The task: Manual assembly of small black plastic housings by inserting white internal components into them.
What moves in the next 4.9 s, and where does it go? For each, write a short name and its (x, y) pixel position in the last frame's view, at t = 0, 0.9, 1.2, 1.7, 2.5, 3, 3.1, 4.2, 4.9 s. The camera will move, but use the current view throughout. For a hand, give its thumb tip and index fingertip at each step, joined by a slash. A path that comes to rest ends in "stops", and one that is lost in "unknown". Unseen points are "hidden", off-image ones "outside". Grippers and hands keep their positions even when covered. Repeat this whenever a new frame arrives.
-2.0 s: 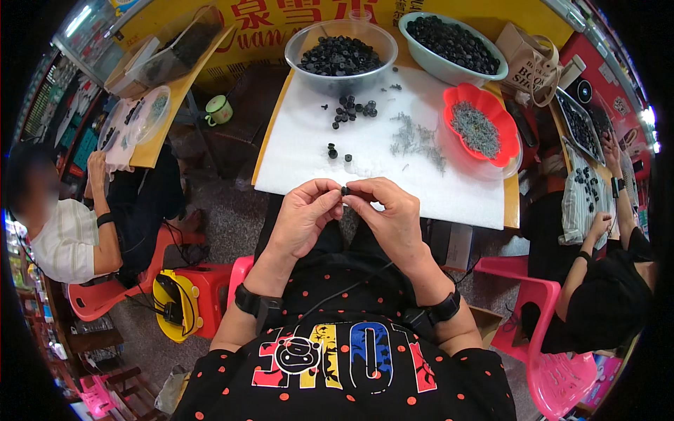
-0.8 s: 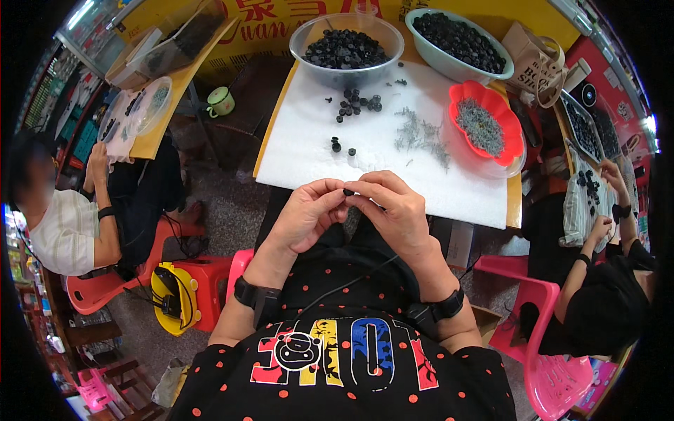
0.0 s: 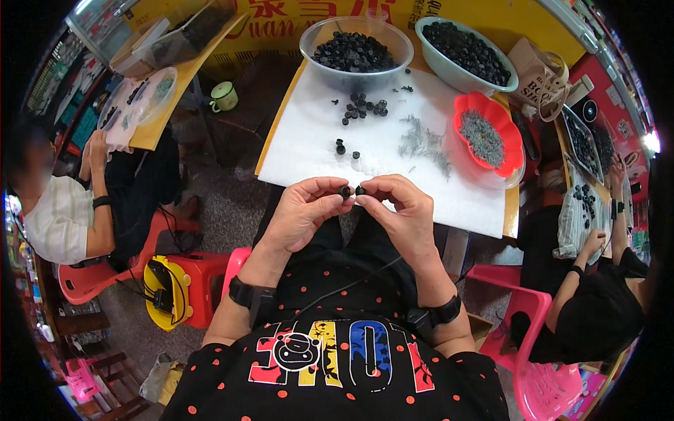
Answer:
black plastic cylindrical housing: (344, 192) (346, 195) (346, 195) (345, 195) (346, 196) (346, 196) (346, 195) (349, 209) (349, 204)
small black plastic disc insert: (360, 191) (352, 197) (352, 197) (351, 198) (351, 198) (351, 198) (351, 199) (351, 209) (351, 205)
left hand: (336, 196)/(343, 180) (336, 197)/(344, 186) (335, 199)/(345, 185) (334, 197)/(344, 185) (334, 193)/(345, 188) (334, 195)/(346, 187) (334, 196)/(346, 186) (339, 203)/(341, 194) (340, 201)/(343, 191)
right hand: (361, 197)/(365, 183) (357, 203)/(358, 189) (357, 202)/(360, 190) (354, 205)/(359, 192) (353, 205)/(359, 192) (354, 204)/(360, 193) (353, 205)/(359, 194) (348, 220)/(347, 201) (347, 215)/(347, 196)

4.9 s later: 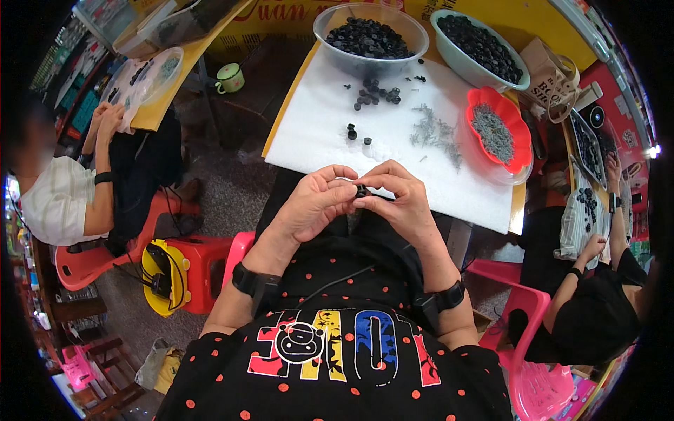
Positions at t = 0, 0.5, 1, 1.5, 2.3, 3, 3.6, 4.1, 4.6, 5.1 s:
black plastic cylindrical housing: (360, 191) (353, 193) (348, 200) (351, 181) hidden hidden hidden (342, 183) (347, 191) (351, 181)
small black plastic disc insert: (362, 192) (355, 193) (350, 200) (354, 182) (369, 171) (359, 183) (361, 182) (350, 173) (356, 183) (364, 180)
left hand: (352, 187)/(354, 176) (345, 187)/(351, 176) (340, 193)/(351, 180) (341, 180)/(349, 167) (338, 168)/(343, 156) (347, 176)/(352, 173) (350, 176)/(352, 173) (336, 168)/(343, 171) (343, 175)/(350, 179) (340, 174)/(351, 169)
right hand: (358, 201)/(359, 182) (351, 206)/(351, 184) (349, 211)/(347, 193) (355, 192)/(358, 171) (371, 176)/(371, 167) (367, 181)/(361, 177) (368, 178)/(362, 174) (365, 185)/(368, 163) (364, 190)/(362, 172) (368, 188)/(371, 175)

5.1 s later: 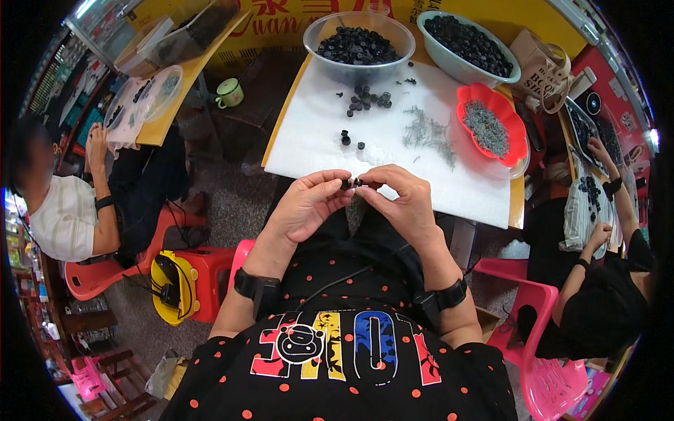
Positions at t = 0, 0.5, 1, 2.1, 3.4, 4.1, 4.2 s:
black plastic cylindrical housing: (345, 184) (345, 181) (346, 183) (348, 184) (351, 187) (362, 189) (364, 189)
left hand: (335, 178)/(345, 173) (335, 181)/(345, 170) (334, 181)/(343, 171) (338, 186)/(348, 174) (340, 183)/(350, 171) (349, 184)/(358, 167) (351, 182)/(361, 167)
right hand: (361, 190)/(363, 177) (363, 187)/(365, 175) (360, 190)/(363, 178) (357, 193)/(359, 182) (350, 198)/(346, 179) (355, 199)/(357, 178) (357, 198)/(359, 177)

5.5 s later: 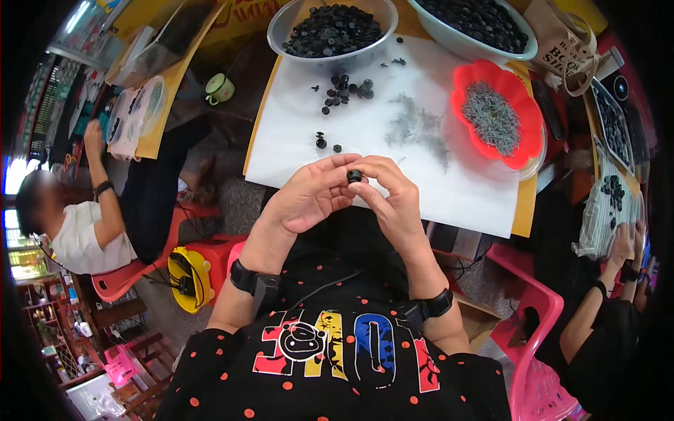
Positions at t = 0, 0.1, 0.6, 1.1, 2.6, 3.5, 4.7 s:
black plastic cylindrical housing: (354, 176) (352, 181) (346, 186) (345, 197) hidden hidden hidden
small black plastic disc insert: (355, 176) (352, 181) (346, 186) (346, 197) hidden hidden hidden
small black plastic disc insert: (320, 136) (320, 136) (320, 136) (320, 136) (320, 136) (332, 142) (470, 160)
left hand: (344, 167)/(357, 157) (338, 171)/(353, 160) (314, 196)/(317, 169) (336, 207)/(340, 183) (300, 140)/(304, 132) (331, 147)/(332, 123) (382, 133)/(383, 127)
right hand: (352, 186)/(356, 169) (350, 189)/(351, 172) (356, 187)/(332, 183) (363, 189)/(335, 192) (473, 6)/outside (368, 168)/(360, 158) (474, 164)/(470, 151)

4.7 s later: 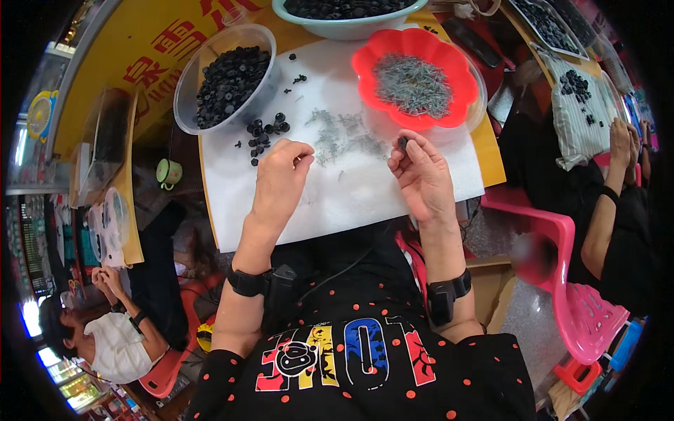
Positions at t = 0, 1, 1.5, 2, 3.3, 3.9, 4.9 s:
small black plastic disc insert: (403, 142) (380, 152) (367, 160) (367, 159) (331, 196) (316, 219) (312, 220)
tiny metal spring: hidden hidden hidden (313, 163) (327, 198) (304, 228) hidden
left hand: (311, 158)/(310, 151) (314, 168)/(313, 163) (308, 169)/(311, 161) (306, 160)/(302, 160) (317, 201)/(315, 192) (292, 228)/(292, 223) (296, 226)/(298, 221)
right hand: (409, 144)/(400, 132) (387, 155)/(380, 141) (374, 160)/(364, 150) (374, 161)/(365, 150) (341, 194)/(327, 184) (323, 216)/(310, 206) (315, 227)/(308, 211)

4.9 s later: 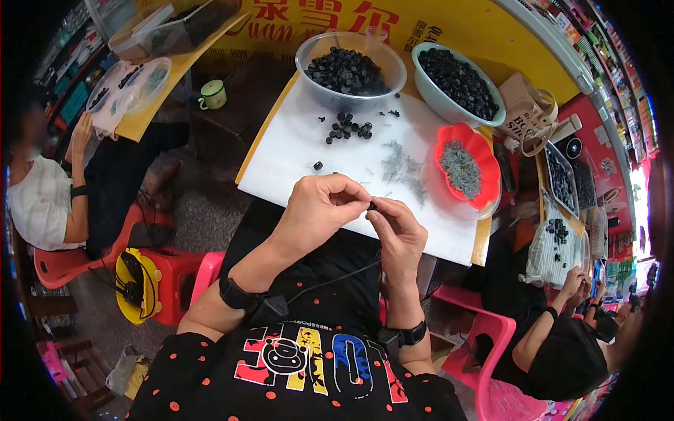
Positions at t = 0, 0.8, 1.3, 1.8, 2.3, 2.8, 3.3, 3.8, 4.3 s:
small black plastic disc insert: (372, 206) (366, 209) (363, 207) (350, 208) (361, 202) (369, 200) (366, 204) (361, 207) (356, 210)
black plastic cylindrical housing: (318, 165) (318, 165) (318, 165) (318, 165) (315, 168) (322, 185) (339, 195) (346, 201) (347, 206)
left hand: (361, 202)/(364, 199) (356, 206)/(360, 206) (347, 196)/(352, 202) (342, 202)/(345, 204) (317, 173)/(318, 160) (310, 179)/(316, 173) (329, 197)/(337, 184) (337, 206)/(345, 189) (335, 206)/(343, 195)
right hand: (368, 213)/(371, 198) (365, 215)/(371, 204) (363, 213)/(370, 202) (354, 214)/(357, 202) (362, 208)/(366, 197) (369, 206)/(375, 195) (365, 211)/(371, 199) (361, 214)/(367, 200) (357, 217)/(363, 204)

